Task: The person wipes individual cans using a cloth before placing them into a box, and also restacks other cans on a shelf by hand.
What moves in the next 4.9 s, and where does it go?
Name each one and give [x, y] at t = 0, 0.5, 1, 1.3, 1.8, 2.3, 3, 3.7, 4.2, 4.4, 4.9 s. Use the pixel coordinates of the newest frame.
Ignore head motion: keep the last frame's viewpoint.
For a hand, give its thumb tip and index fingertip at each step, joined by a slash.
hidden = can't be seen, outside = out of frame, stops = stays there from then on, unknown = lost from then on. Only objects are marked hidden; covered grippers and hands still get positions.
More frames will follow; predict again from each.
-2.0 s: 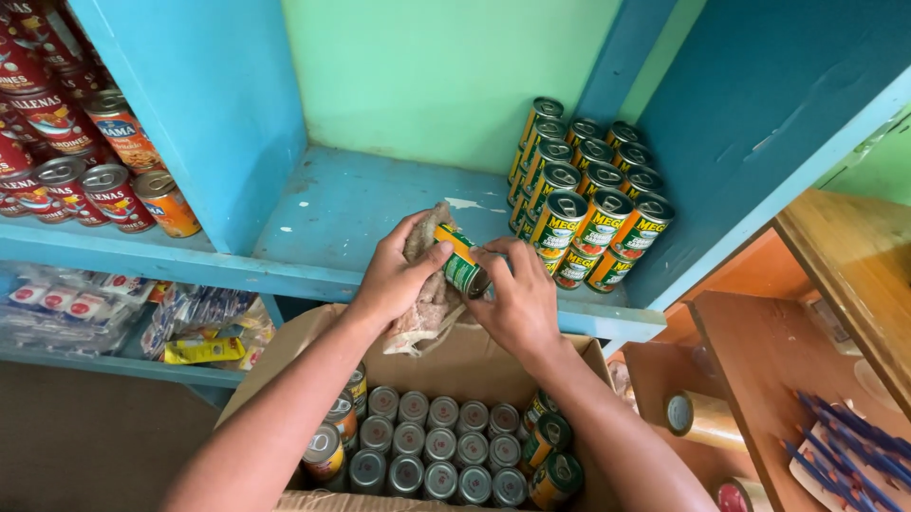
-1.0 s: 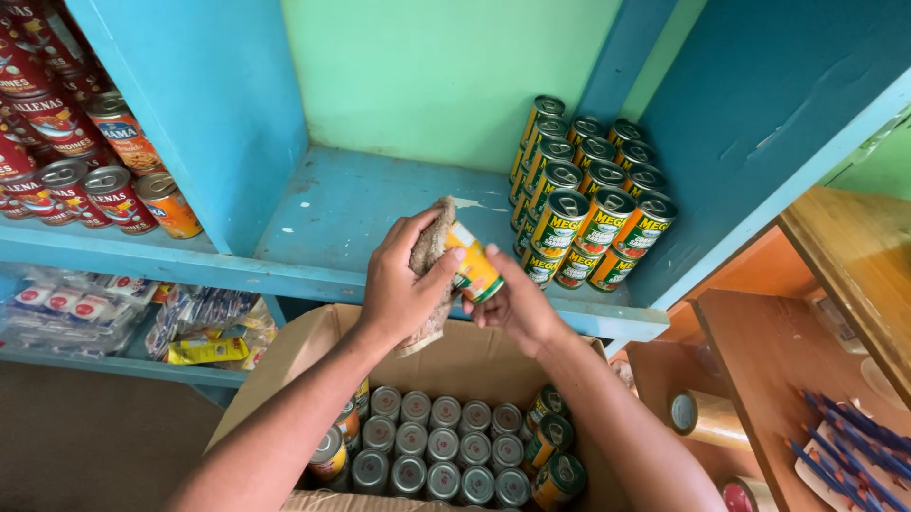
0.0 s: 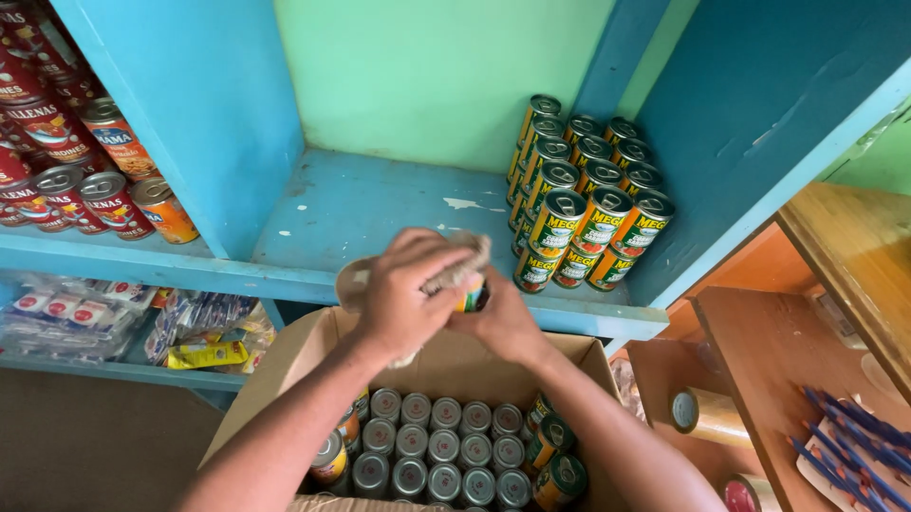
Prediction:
beige cloth rag: [434, 277] [419, 259] [394, 285] [376, 298] [386, 316] [374, 304] [393, 303] [402, 315] [414, 312] stops
green and yellow Mega sardine can: [471, 290] [487, 271] [478, 277] [477, 276] [482, 272] [477, 281] stops
left hand: [470, 271]/[473, 246] [444, 243]/[444, 230] [459, 270]/[453, 265] [458, 284]/[444, 280] [479, 303]/[479, 292] [454, 277]/[450, 271] [473, 287]/[465, 280] [470, 299]/[471, 290] [472, 297]/[478, 289] [460, 293]/[462, 285] [472, 304]/[478, 294]
right hand: [441, 315]/[455, 269] [478, 297]/[475, 249] [473, 306]/[466, 256] [473, 308]/[467, 258] [474, 299]/[473, 256] [480, 306]/[465, 256] [482, 302]/[468, 255] [481, 310]/[484, 270] [476, 306]/[479, 263] [481, 306]/[479, 263] [484, 307]/[474, 266]

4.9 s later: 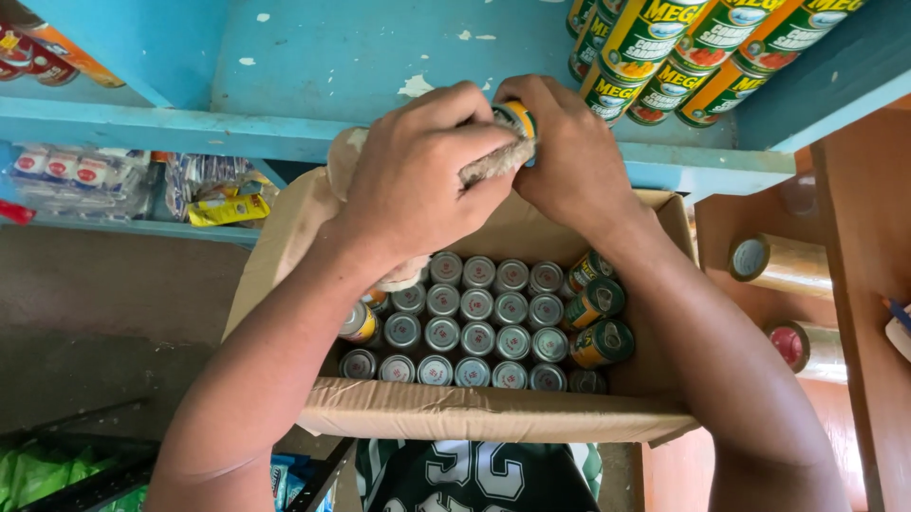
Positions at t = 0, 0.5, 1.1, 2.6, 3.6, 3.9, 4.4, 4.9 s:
beige cloth rag: [413, 182] [422, 142] [389, 166] stops
green and yellow Mega sardine can: [512, 131] [499, 141] [524, 119] outside outside outside outside outside
left hand: [503, 161]/[512, 146] [471, 90]/[471, 71] [442, 107]/[439, 101] [454, 113]/[452, 106] stops
right hand: [519, 162]/[506, 98] [501, 172]/[509, 100] [480, 168]/[504, 41] outside outside outside outside outside

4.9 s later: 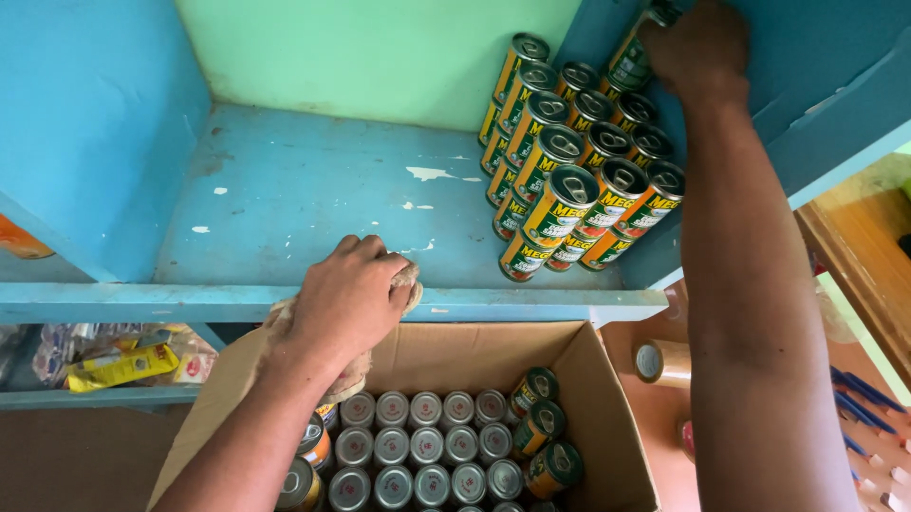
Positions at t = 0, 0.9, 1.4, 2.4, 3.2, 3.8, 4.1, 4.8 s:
right hand: [651, 21]/[667, 53] [655, 27]/[670, 41] [648, 31]/[674, 21] [668, 20]/[674, 20] [667, 18]/[673, 27] [656, 30]/[667, 10] [660, 21]/[675, 11] [651, 22]/outside

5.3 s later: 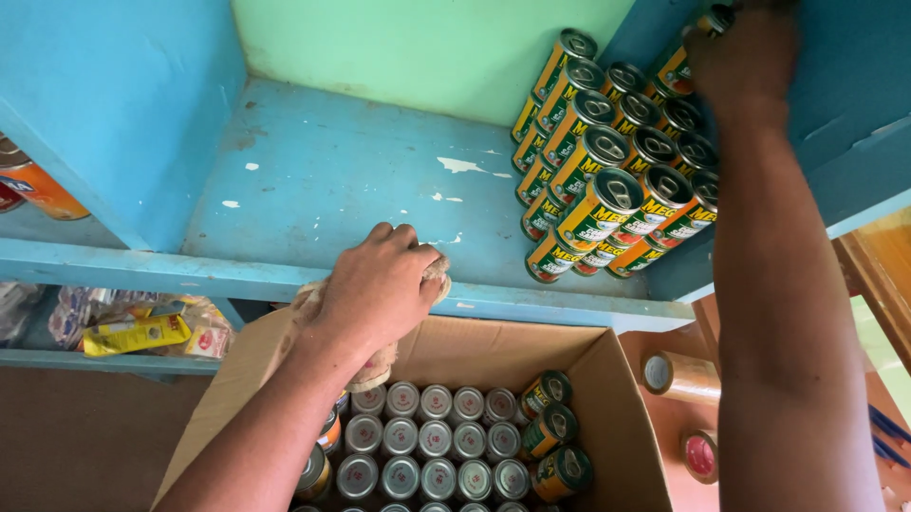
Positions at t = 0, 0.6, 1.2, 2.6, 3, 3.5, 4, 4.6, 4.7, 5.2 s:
beige cloth rag: [373, 319] [378, 325] [377, 321] [455, 287] [497, 354] [495, 341] [503, 353] [500, 362] [489, 346] [496, 380]
green and yellow Mega sardine can: [689, 57] hidden hidden [745, 69] stops
green and yellow Mega sardine can: [548, 431] [548, 431] [543, 426] [558, 312] [527, 269] [528, 317] [539, 307] [526, 302] [527, 316] [536, 287]
left hand: [437, 276]/[431, 259] [437, 282]/[435, 264] [435, 279]/[433, 263] [463, 244]/[473, 226] [558, 340]/[565, 327] [539, 311]/[548, 301] [550, 335]/[557, 327] [553, 346]/[566, 337] [531, 324]/[548, 310] [563, 359]/[574, 352]
right hand: [699, 32]/[728, 11] [556, 335]/[571, 349] [548, 425]/[555, 409] [584, 301]/[559, 233] [559, 246]/[520, 218] [551, 285]/[519, 278] [560, 269]/[523, 268] [559, 268]/[531, 289] [550, 274]/[518, 284] [566, 257]/[529, 271]

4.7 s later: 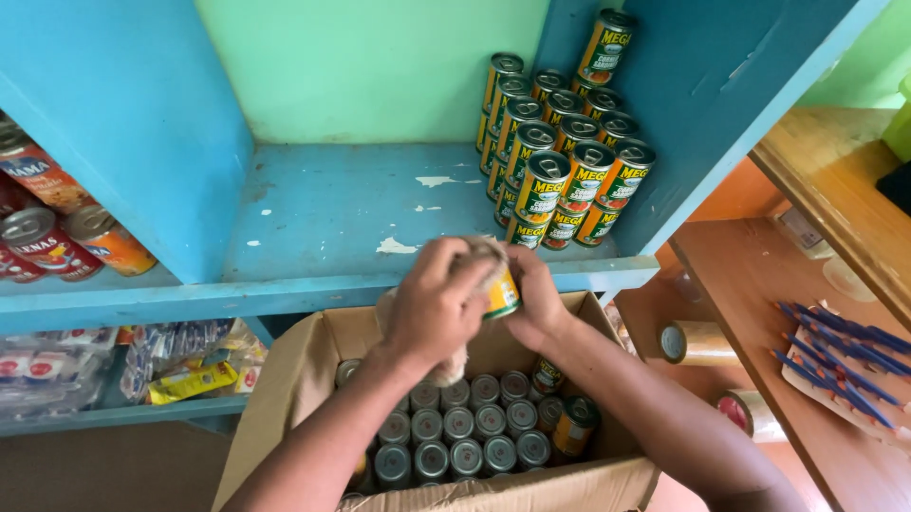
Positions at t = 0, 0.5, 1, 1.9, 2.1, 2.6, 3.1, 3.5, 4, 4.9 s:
beige cloth rag: [455, 302] [468, 329] [448, 301] [452, 300] [451, 321] [448, 298] [454, 335] [441, 309] [447, 343] [439, 324]
green and yellow Mega sardine can: [494, 282] [498, 257] [488, 288] [502, 282] [504, 268] [500, 281] [505, 270] [501, 282] [508, 280] [496, 296]
left hand: [487, 279]/[496, 264] [519, 303]/[525, 294] [470, 272]/[476, 256] [482, 266]/[489, 248] [501, 293]/[513, 277] [477, 269]/[487, 252] [501, 321]/[519, 309] [471, 271]/[480, 257] [492, 311]/[510, 295] [477, 284]/[486, 268]
right hand: [504, 242]/[482, 258] [516, 227]/[490, 246] [493, 243]/[470, 266] [509, 237]/[482, 250] [513, 227]/[480, 227] [502, 238]/[482, 248] [520, 228]/[493, 248] [507, 238]/[483, 254] [513, 236]/[478, 243] [493, 253]/[468, 257]

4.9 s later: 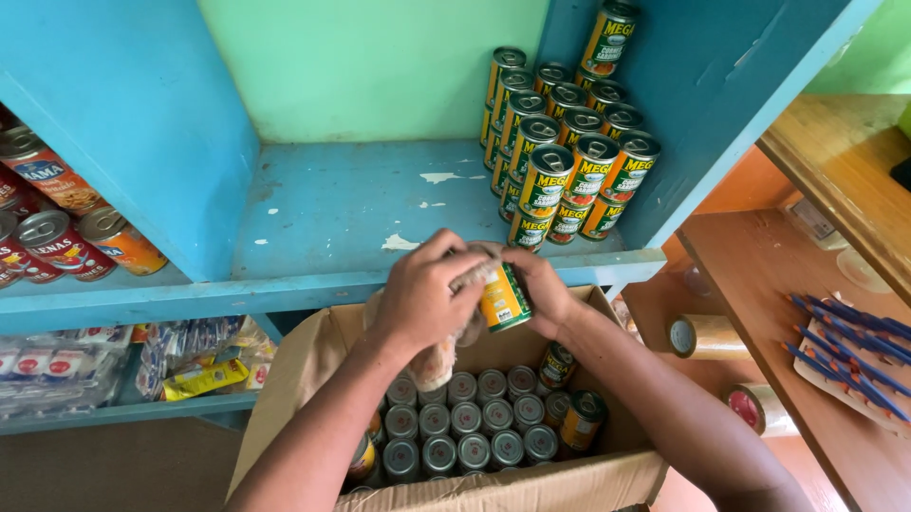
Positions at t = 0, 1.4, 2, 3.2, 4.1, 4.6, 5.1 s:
beige cloth rag: [444, 320] [451, 328] [454, 314] [455, 334] [465, 319] [464, 354] [467, 355]
green and yellow Mega sardine can: [501, 292] [503, 281] [503, 289] [502, 278] [507, 285] [509, 277] [508, 272]
left hand: [481, 280]/[490, 263] [492, 295]/[501, 282] [486, 280]/[489, 265] [497, 294]/[502, 283] [483, 270]/[491, 258] [509, 305]/[515, 297] [513, 309]/[519, 299]
right hand: [497, 248]/[472, 253] [509, 238]/[480, 227] [509, 243]/[475, 236] [505, 236]/[479, 231] [509, 240]/[489, 251] [513, 234]/[490, 232] [518, 227]/[489, 231]

